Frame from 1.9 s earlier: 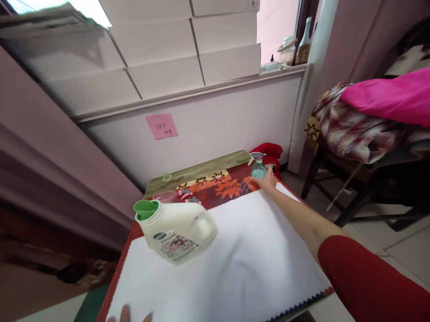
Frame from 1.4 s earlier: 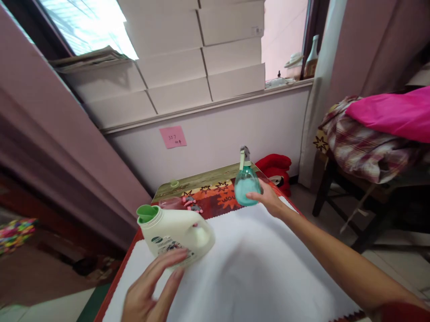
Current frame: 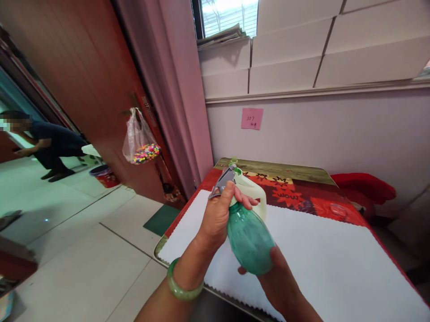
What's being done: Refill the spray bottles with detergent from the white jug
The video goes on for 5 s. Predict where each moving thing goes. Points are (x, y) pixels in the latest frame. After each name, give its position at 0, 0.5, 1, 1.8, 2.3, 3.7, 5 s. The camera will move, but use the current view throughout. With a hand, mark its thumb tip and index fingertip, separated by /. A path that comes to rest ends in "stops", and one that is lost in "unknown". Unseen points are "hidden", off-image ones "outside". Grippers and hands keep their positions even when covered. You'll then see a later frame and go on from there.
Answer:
teal spray bottle body: (250, 239) (264, 218) (263, 175) (258, 167) (254, 163) (235, 149) (245, 151)
gray and green trigger spray head: (223, 182) (168, 189) (194, 217) stops
left hand: (231, 181)/(240, 201) (153, 188)/(168, 192) (192, 216)/(199, 223) (193, 214)/(200, 223) stops
right hand: (268, 243)/(250, 226) (264, 234)/(278, 208) (265, 182)/(274, 166) (262, 173)/(265, 156) (260, 171)/(258, 150) (236, 156)/(223, 135) (246, 156)/(239, 135)

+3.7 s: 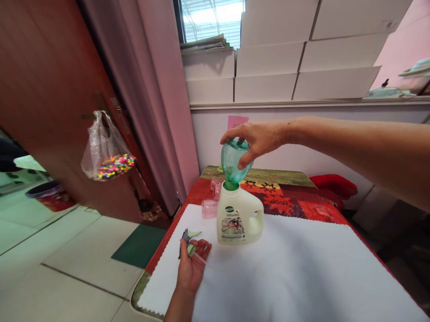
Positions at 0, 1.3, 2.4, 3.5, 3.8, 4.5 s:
teal spray bottle body: (236, 161) (246, 162) (274, 266) (264, 267) (259, 271) (264, 271)
gray and green trigger spray head: (189, 241) (189, 241) (181, 223) (195, 217) (207, 228) (212, 227)
left hand: (185, 237)/(194, 245) (186, 238)/(195, 245) (171, 219)/(185, 228) (188, 210)/(205, 224) (205, 218)/(222, 231) (212, 222)/(227, 237)
right hand: (239, 168)/(221, 146) (250, 169)/(238, 145) (283, 283)/(280, 239) (270, 297)/(275, 245) (256, 292)/(277, 256) (270, 281)/(266, 284)

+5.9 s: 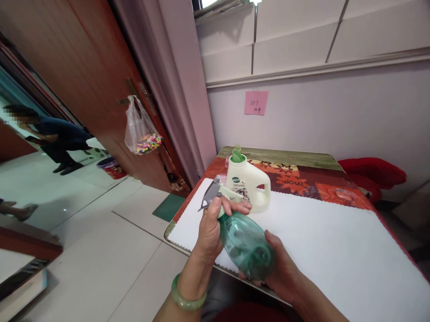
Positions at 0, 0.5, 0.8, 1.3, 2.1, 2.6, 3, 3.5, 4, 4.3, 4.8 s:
white detergent jug: (247, 183) (247, 183) (247, 183) (247, 183) (234, 182) (232, 187) (232, 187) (232, 191) (213, 186) (207, 190) (204, 187)
teal spray bottle body: (247, 244) (237, 231) (243, 227) (208, 209) (172, 189) (271, 203) (277, 192) (262, 183) (264, 183) (255, 179) (242, 178)
gray and green trigger spray head: (214, 194) (203, 197) (209, 197) (182, 183) (145, 164) (271, 168) (276, 171) (259, 173) (259, 173) (257, 169) (257, 177)
left hand: (219, 196)/(229, 215) (215, 193)/(222, 212) (225, 202)/(228, 214) unknown
right hand: (259, 231)/(237, 234) (232, 266)/(239, 214) (251, 263)/(235, 215) (268, 213)/(250, 191) (251, 181)/(251, 193) (297, 199)/(275, 191) (271, 187)/(276, 190) (257, 173)/(265, 178) (259, 178)/(265, 179) (258, 168)/(257, 178) (249, 181)/(250, 187)

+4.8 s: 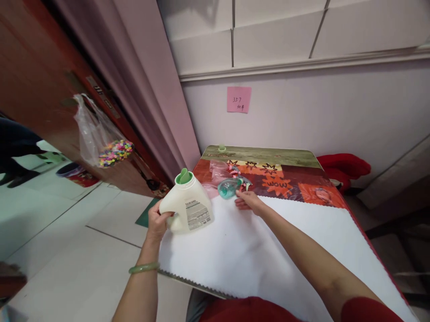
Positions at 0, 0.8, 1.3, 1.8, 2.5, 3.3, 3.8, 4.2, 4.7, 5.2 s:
left hand: (172, 212)/(171, 206) (219, 243)/(217, 228) (283, 267)/(267, 224) (240, 241)/(236, 220) (240, 239)/(234, 218) (240, 241)/(238, 222) (242, 243)/(237, 223) unknown
right hand: (236, 191)/(238, 197) (245, 204)/(240, 209) (289, 217)/(261, 202) (318, 221)/(329, 211) (333, 242)/(346, 229) (320, 187)/(329, 182) (309, 196)/(318, 184) (259, 230)/(247, 211) (283, 212)/(256, 197) (261, 221)/(269, 197)

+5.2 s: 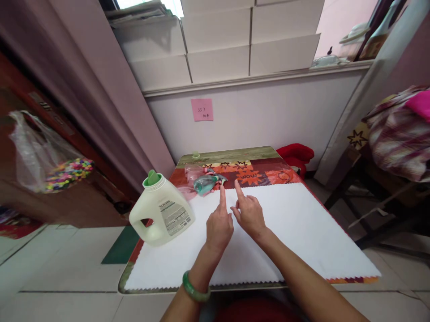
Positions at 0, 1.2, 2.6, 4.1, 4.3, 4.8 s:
teal spray bottle body: (205, 184) (205, 184) (213, 176) (241, 206) (247, 211) (239, 204)
gray and green trigger spray head: (220, 180) hidden (225, 169) (260, 188) (262, 186) (260, 192)
left hand: (227, 215)/(221, 188) (220, 170)/(232, 197) (217, 185)/(209, 170) (245, 219)/(239, 198) (239, 198)/(247, 204) (245, 218)/(244, 194)
right hand: (235, 206)/(236, 181) (241, 165)/(240, 191) (246, 182)/(242, 191) (253, 178)/(250, 191) (255, 177)/(252, 192) (253, 181)/(249, 191)

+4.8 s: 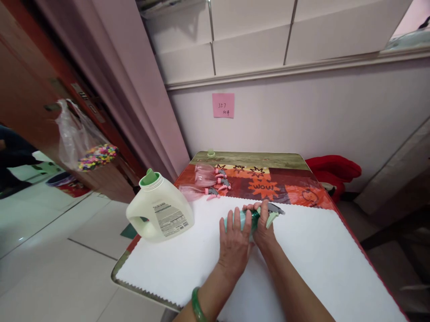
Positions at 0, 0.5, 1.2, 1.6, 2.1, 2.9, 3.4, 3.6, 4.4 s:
white detergent jug: (161, 210) (161, 210) (161, 210) (161, 210) (161, 210) (161, 213) (170, 231) (173, 230) (176, 219)
teal spray bottle body: (242, 222) (233, 249) (227, 219) (242, 209) (248, 209) stops
gray and green trigger spray head: (272, 212) (289, 206) (281, 201) (299, 224) stops
left hand: (247, 239)/(251, 212) (230, 232)/(239, 236) (217, 217)/(223, 213) (248, 221)/(238, 198) (187, 238)/(163, 219) (146, 214)/(148, 215) (154, 220)/(147, 228) (153, 225)/(143, 215) (145, 232)/(144, 219)
right hand: (265, 199)/(257, 209) (290, 196)/(279, 205) (270, 205)/(277, 208) (304, 228)/(310, 223) (237, 228)/(259, 204) (233, 239)/(253, 215) (185, 240)/(191, 213) (190, 238)/(193, 214) (214, 206)/(210, 200)

